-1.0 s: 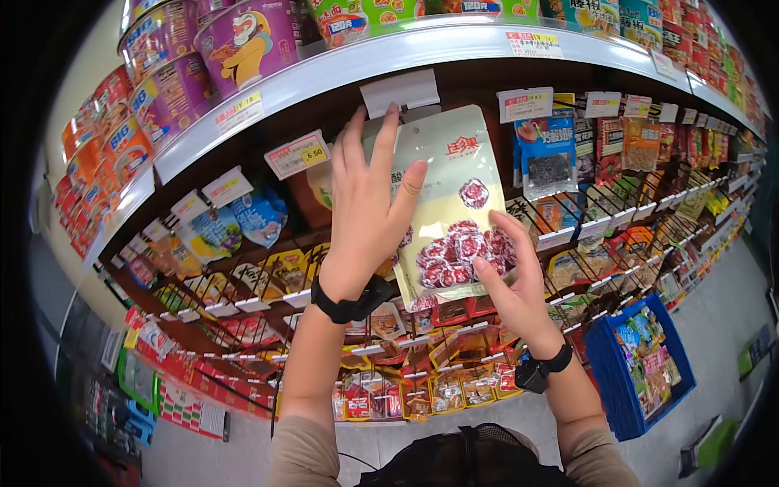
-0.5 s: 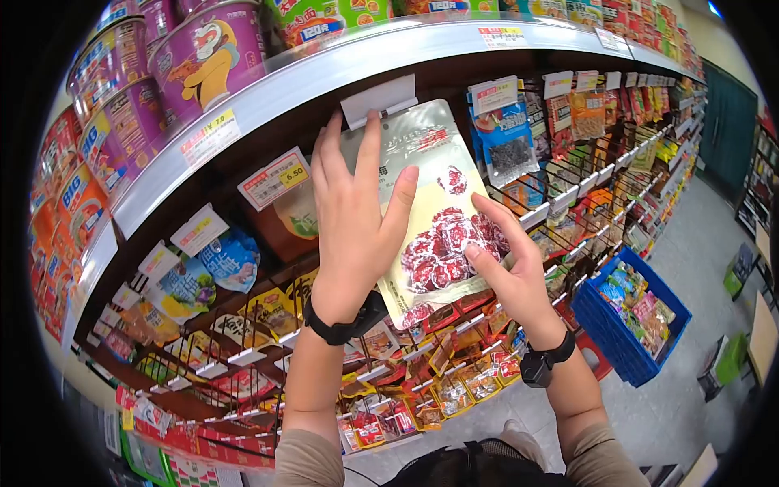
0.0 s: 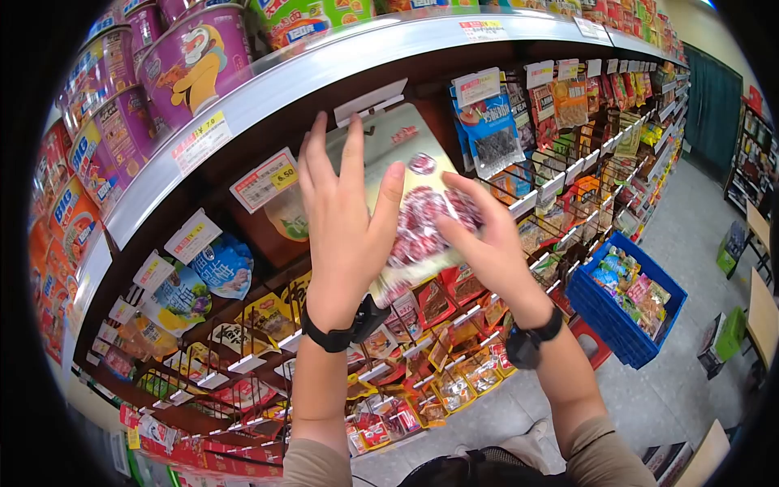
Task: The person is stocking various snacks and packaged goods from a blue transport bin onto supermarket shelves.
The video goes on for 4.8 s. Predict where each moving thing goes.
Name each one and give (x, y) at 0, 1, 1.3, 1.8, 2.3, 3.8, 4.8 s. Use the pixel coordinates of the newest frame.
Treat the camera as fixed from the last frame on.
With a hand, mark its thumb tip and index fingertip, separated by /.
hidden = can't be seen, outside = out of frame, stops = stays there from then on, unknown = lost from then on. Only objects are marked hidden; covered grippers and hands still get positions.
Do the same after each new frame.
pale gold bag of dried plums: (408, 201) (417, 169) (417, 169) hidden hidden hidden hidden
long purple and orange cookie pack: hidden (614, 280) (614, 280) (608, 277) (615, 285) (723, 302) (705, 216)
left hand: (396, 170)/(356, 120) (629, 330)/(629, 332) (636, 308)/(635, 311) (610, 281)/(606, 276) (622, 284)/(621, 291) (719, 296)/(717, 296) (701, 214)/(698, 216)
right hand: (441, 222)/(444, 180) (667, 353)/(667, 352) (651, 344)/(649, 344) (648, 303)/(646, 306) (661, 288)/(660, 291) (735, 306)/(732, 311) (717, 217)/(718, 221)

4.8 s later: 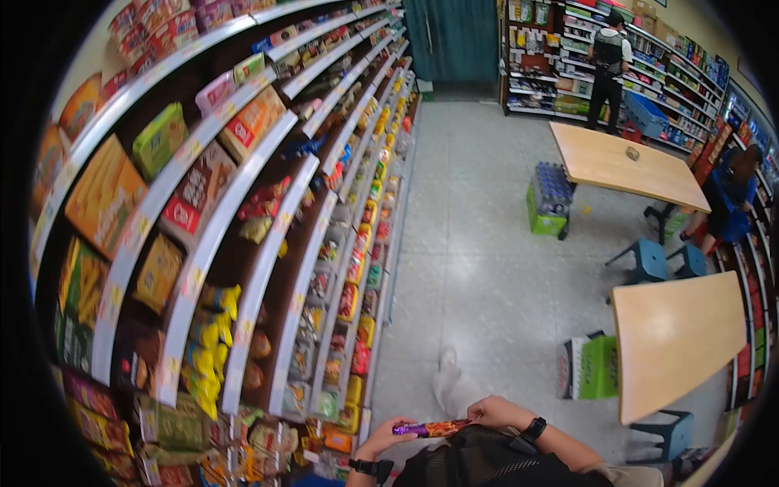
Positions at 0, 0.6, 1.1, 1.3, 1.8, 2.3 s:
long purple and orange cookie pack: (431, 429) (402, 255) (411, 139) (418, 122) (435, 86) (435, 72)
left hand: (415, 436)/(414, 425) (373, 263)/(378, 267) (390, 140)/(394, 147) (400, 119)/(403, 126) (422, 83)/(423, 88) (424, 68)/(424, 71)
right hand: (467, 426)/(475, 421) (428, 234)/(433, 243) (430, 127)/(429, 135) (438, 112)/(436, 120) (452, 82)/(449, 86) (450, 69)/(446, 73)

